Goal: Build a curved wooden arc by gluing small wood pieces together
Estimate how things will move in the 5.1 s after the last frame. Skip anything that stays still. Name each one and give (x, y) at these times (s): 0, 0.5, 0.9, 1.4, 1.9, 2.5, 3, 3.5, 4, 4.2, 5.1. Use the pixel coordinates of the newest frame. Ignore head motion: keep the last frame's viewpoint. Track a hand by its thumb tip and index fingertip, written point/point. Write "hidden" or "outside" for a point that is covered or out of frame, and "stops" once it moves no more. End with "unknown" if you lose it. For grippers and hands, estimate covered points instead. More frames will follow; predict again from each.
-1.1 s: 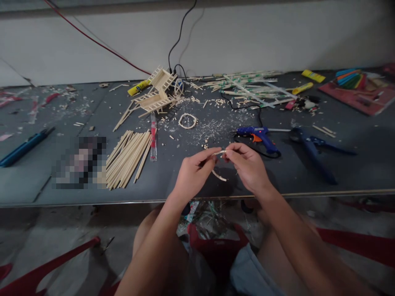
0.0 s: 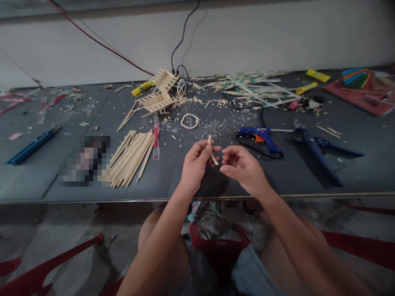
curved wooden arc: (212, 155) (216, 153) (197, 159) (205, 181) (205, 168) (209, 164) (209, 165) (209, 164) (210, 164) (209, 164) (192, 160)
blue hot glue gun: (262, 135) (262, 135) (261, 136) (261, 134) (270, 135) (261, 152) (259, 154) (260, 153) (260, 154) (260, 154) (268, 134)
left hand: (214, 146)/(214, 144) (213, 143)/(213, 143) (201, 150)/(201, 151) (211, 171)/(213, 175) (209, 158)/(209, 160) (211, 154)/(211, 154) (211, 153)/(211, 154) (211, 154)/(212, 154) (212, 154)/(212, 154) (212, 154)/(212, 153) (194, 152)/(194, 152)
right hand: (220, 168)/(224, 154) (235, 155)/(237, 144) (269, 146)/(272, 141) (262, 149)/(263, 146) (257, 152)/(255, 143) (241, 165)/(247, 165) (238, 167)/(244, 168) (238, 166)/(245, 167) (238, 165)/(245, 169) (238, 165)/(244, 169) (281, 134)/(280, 137)

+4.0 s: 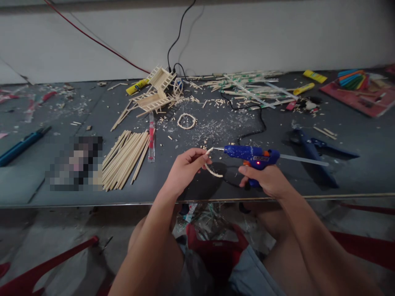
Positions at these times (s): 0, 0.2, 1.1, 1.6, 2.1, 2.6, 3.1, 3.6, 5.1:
curved wooden arc: (207, 167) (206, 166) (188, 162) (186, 168) (188, 172) (206, 171) (215, 172) (212, 176) (212, 178)
blue hot glue gun: (257, 156) (257, 156) (266, 135) stops
small wood piece: hidden hidden hidden hidden hidden (218, 158) (235, 158) (226, 158) (226, 159)
left hand: (209, 156)/(209, 156) (209, 156)/(209, 155) (191, 154)/(191, 154) (187, 158)/(188, 158) (190, 161)/(192, 161) (208, 160)/(210, 159) (217, 161)/(219, 160) (217, 163)/(220, 162) (218, 164)/(220, 164)
right hand: (236, 168)/(242, 171) (236, 168)/(241, 171) (279, 136)/(277, 138) (216, 160)/(211, 157) (210, 159)/(210, 160) (221, 160)/(225, 159) (234, 159)/(235, 158) (230, 160)/(230, 158) (230, 162)/(230, 162)

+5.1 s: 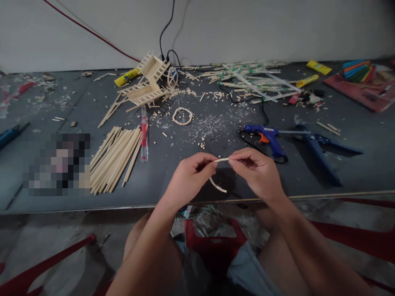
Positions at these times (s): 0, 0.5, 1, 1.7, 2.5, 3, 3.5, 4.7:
curved wooden arc: (211, 180) (212, 162) (210, 165) (219, 177) (219, 178) (215, 167) (220, 160) (232, 156)
small wood piece: (226, 159) (211, 142) (209, 145) (226, 158) (226, 158) hidden hidden hidden
left hand: (217, 164)/(220, 164) (210, 153)/(209, 153) (210, 151)/(210, 148) (223, 162)/(226, 160) (223, 163)/(227, 160) (215, 150)/(217, 150) (214, 148)/(214, 147) (217, 153)/(212, 148)
right hand: (230, 162)/(230, 162) (223, 170)/(224, 160) (227, 162)/(226, 157) (230, 160)/(227, 157) (230, 161)/(228, 161) (236, 166)/(232, 153) (227, 164)/(226, 162) (232, 159)/(234, 157)

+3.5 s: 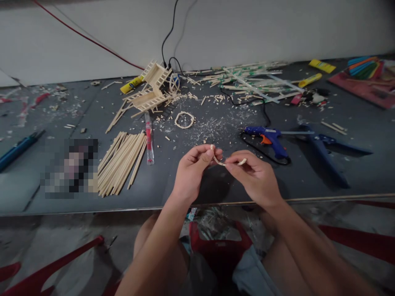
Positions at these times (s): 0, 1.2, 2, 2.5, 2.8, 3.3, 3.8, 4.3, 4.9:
curved wooden arc: (221, 163) (232, 158) (240, 155) (238, 155) (235, 157) (233, 158) (233, 158) (236, 155) (229, 159)
left hand: (215, 151)/(215, 149) (217, 155)/(213, 151) (205, 148)/(212, 151) (201, 146)/(198, 150) (202, 146)/(203, 144) (208, 148)/(212, 146) (202, 146)/(213, 144) (209, 148)/(208, 145) (214, 149)/(214, 145)
right hand: (228, 166)/(227, 164) (233, 161)/(235, 159) (240, 155)/(243, 152) (237, 156)/(241, 153) (235, 158)/(238, 154) (232, 159)/(236, 155) (232, 158)/(235, 155) (235, 155)/(238, 151) (228, 162)/(230, 159)

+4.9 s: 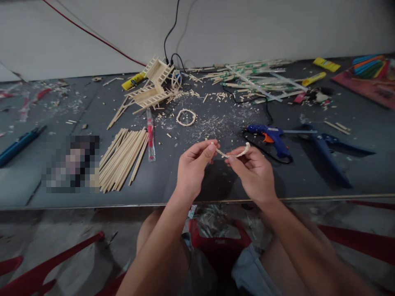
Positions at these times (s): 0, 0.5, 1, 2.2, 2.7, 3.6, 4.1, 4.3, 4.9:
curved wooden arc: (231, 156) (229, 158) (233, 154) (217, 160) (234, 153) (233, 156) (233, 156) (233, 156) (242, 159)
left hand: (216, 146)/(216, 142) (214, 146)/(214, 144) (217, 147)/(217, 144) (211, 144)/(214, 142) (221, 150)/(219, 140) (215, 148)/(215, 147) (211, 147)/(211, 144) (216, 150)/(213, 143) (226, 152)/(224, 151)
right hand: (230, 159)/(232, 156) (227, 160)/(230, 157) (231, 157)/(234, 151) (217, 171)/(216, 170) (232, 153)/(234, 147) (233, 155)/(235, 150) (234, 155)/(237, 149) (233, 156)/(237, 151) (227, 157)/(228, 154)

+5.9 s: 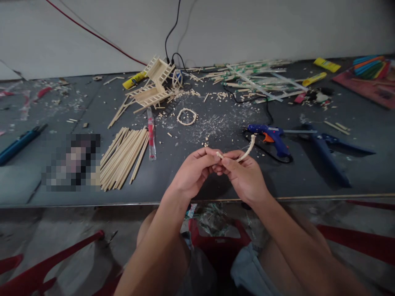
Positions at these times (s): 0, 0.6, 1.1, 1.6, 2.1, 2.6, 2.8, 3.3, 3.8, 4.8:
curved wooden arc: (238, 160) (250, 154) (252, 155) (249, 162) (217, 149) (225, 148) (227, 156) (214, 169) stops
blue hot glue gun: (272, 133) (272, 133) (272, 133) (272, 133) (272, 133) (269, 134) (269, 131) (273, 134) (264, 154) (265, 154)
left hand: (223, 158)/(219, 160) (199, 146)/(200, 146) (170, 144)/(175, 136) (237, 163)/(236, 161) (206, 146)/(204, 143) (213, 157)/(213, 149) (213, 158)/(214, 153) (207, 156)/(209, 151) (210, 158)/(213, 152) (210, 157)/(213, 152)
right hand: (223, 160)/(225, 158) (235, 153)/(236, 152) (239, 153)/(238, 150) (233, 163)/(236, 162) (290, 138)/(295, 134) (273, 145)/(277, 139) (267, 150)/(268, 144) (259, 158)/(255, 141) (244, 165)/(245, 166) (243, 165)/(250, 170)

